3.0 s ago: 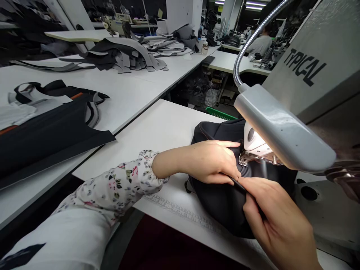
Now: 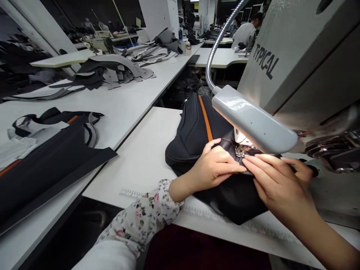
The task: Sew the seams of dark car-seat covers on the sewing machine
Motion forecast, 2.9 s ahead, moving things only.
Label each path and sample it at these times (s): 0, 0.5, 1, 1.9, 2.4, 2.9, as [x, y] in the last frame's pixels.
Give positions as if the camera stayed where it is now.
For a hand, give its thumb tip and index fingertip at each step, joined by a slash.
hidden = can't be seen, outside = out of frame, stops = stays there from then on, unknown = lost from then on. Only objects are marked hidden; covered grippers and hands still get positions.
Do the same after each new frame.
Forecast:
left hand: [235, 169]/[244, 171] [241, 168]/[250, 166] [226, 173]/[231, 161] [268, 244]/[245, 180] [292, 249]/[244, 182] [276, 229]/[247, 175]

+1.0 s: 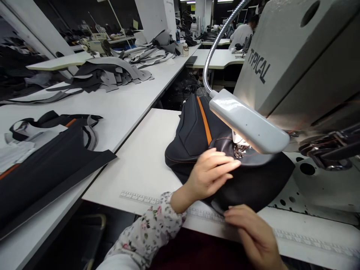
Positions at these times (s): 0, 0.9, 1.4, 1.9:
dark car-seat cover with orange stripe: [225, 154] [223, 161] stops
left hand: [225, 173]/[230, 161] [265, 240]/[243, 180] [289, 245]/[243, 182] [274, 227]/[245, 174]

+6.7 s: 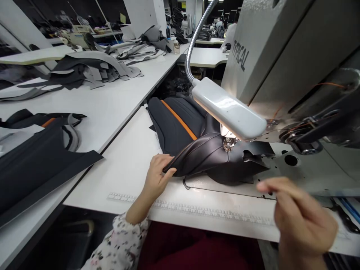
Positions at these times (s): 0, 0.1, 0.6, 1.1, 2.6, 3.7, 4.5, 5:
dark car-seat cover with orange stripe: [202, 146] [203, 145] [203, 161] [208, 161] [199, 150] [188, 142] [191, 156] [193, 165]
left hand: [174, 165]/[174, 161] [175, 163]/[175, 168] [164, 142]/[163, 155] [234, 206]/[227, 170] [215, 192]/[223, 174] [245, 178]/[251, 174] unknown
right hand: [259, 195]/[253, 190] [233, 200]/[227, 198] [226, 211]/[223, 189] [237, 222]/[228, 197] [254, 170]/[249, 163] unknown

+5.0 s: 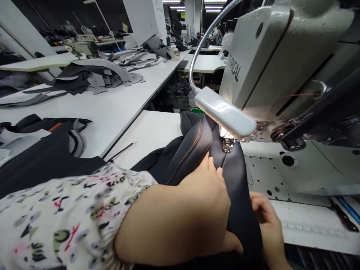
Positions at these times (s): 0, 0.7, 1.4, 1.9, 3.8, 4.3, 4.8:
dark car-seat cover with orange stripe: [194, 165] [204, 168] [201, 179] [197, 192] [180, 203] [174, 201] [169, 206]
left hand: [245, 251]/[226, 188] [257, 251]/[234, 178] [247, 219]/[229, 165] [227, 199]/[234, 160] [188, 198]/[198, 185] [190, 184]/[199, 170] [186, 188]/[195, 175]
right hand: [238, 207]/[251, 212] [266, 203]/[249, 190] [260, 181]/[244, 171] [253, 171]/[240, 160] unknown

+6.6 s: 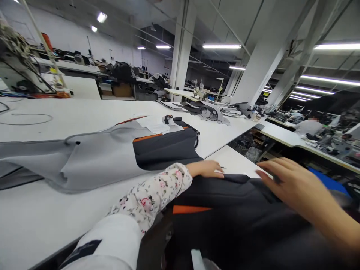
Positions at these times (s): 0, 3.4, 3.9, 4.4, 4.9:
dark car-seat cover with orange stripe: [242, 214] hidden hidden [256, 217] [242, 210]

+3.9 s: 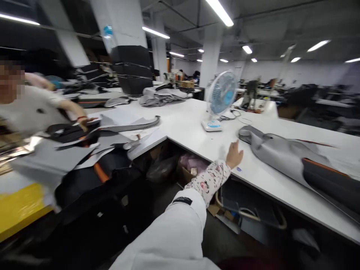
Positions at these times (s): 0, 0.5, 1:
left hand: [243, 149]/[240, 144] outside outside

